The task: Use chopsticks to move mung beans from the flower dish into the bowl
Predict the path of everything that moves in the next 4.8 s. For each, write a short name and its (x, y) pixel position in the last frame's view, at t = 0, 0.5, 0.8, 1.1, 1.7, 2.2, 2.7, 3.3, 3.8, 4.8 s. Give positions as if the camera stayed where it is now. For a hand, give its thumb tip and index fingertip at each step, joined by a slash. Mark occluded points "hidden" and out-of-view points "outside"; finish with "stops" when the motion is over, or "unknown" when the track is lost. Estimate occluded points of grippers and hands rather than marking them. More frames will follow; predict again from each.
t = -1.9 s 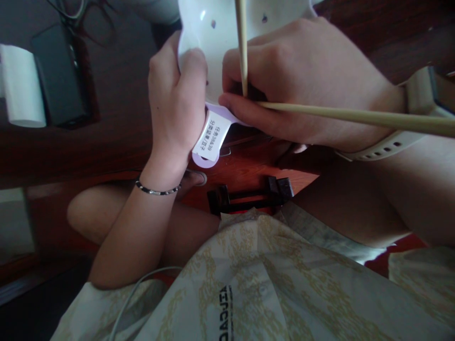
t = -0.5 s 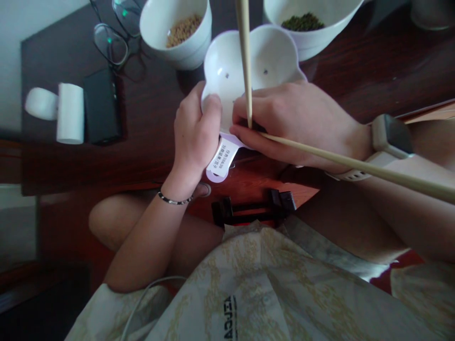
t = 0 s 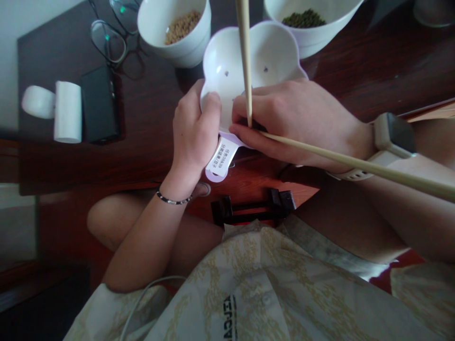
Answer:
left hand: (216, 95)/(225, 108) (220, 92)/(227, 108) (220, 92)/(227, 108) (218, 88)/(223, 109) (216, 88)/(222, 110) (217, 91)/(222, 109) (219, 93)/(228, 105) (219, 95)/(229, 106) (209, 94)/(226, 98) (217, 93)/(224, 109)
right hand: (233, 129)/(237, 128) (235, 130)/(240, 129) (235, 129)/(237, 129) (237, 127)/(237, 130) (237, 126)/(236, 132) (235, 128)/(239, 130) (236, 130)/(238, 129) (236, 132)/(243, 129) (234, 132)/(247, 126) (234, 131)/(237, 130)

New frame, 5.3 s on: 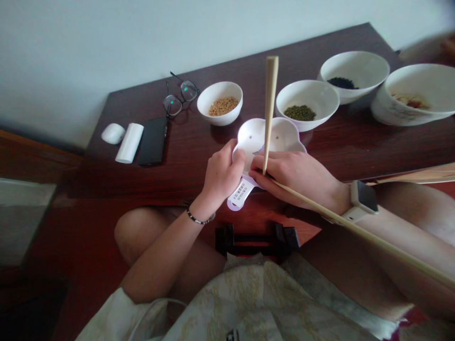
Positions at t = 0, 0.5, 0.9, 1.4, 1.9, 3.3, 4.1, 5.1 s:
right hand: (252, 173)/(260, 176) (253, 173)/(259, 175) (252, 173)/(259, 175) (253, 173)/(259, 175) (253, 173)/(257, 172) (255, 173)/(257, 169) (255, 173)/(260, 170) (255, 173)/(252, 171)

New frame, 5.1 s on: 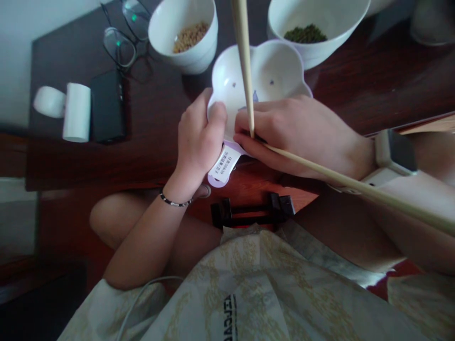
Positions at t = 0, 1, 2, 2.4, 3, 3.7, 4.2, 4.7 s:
left hand: (222, 98)/(221, 120) (223, 96)/(223, 120) (228, 96)/(223, 117) (221, 102)/(228, 117) (222, 104)/(227, 119) (214, 101)/(230, 103) unknown
right hand: (239, 138)/(236, 137) (238, 138)/(241, 137) (240, 138)/(241, 135) (240, 139)/(241, 136) (238, 138)/(241, 135) (240, 139)/(246, 133) unknown

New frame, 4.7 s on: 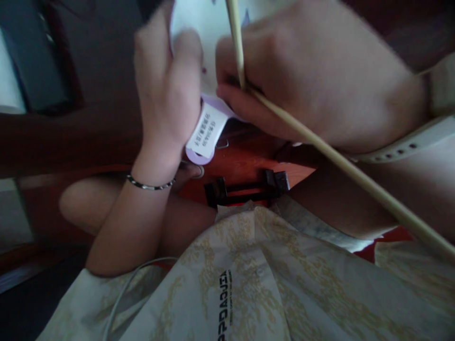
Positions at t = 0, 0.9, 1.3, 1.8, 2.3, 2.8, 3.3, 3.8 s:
pair of wooden chopsticks: (269, 104) (262, 117) stops
left hand: (182, 44)/(205, 48) (189, 43)/(201, 75) stops

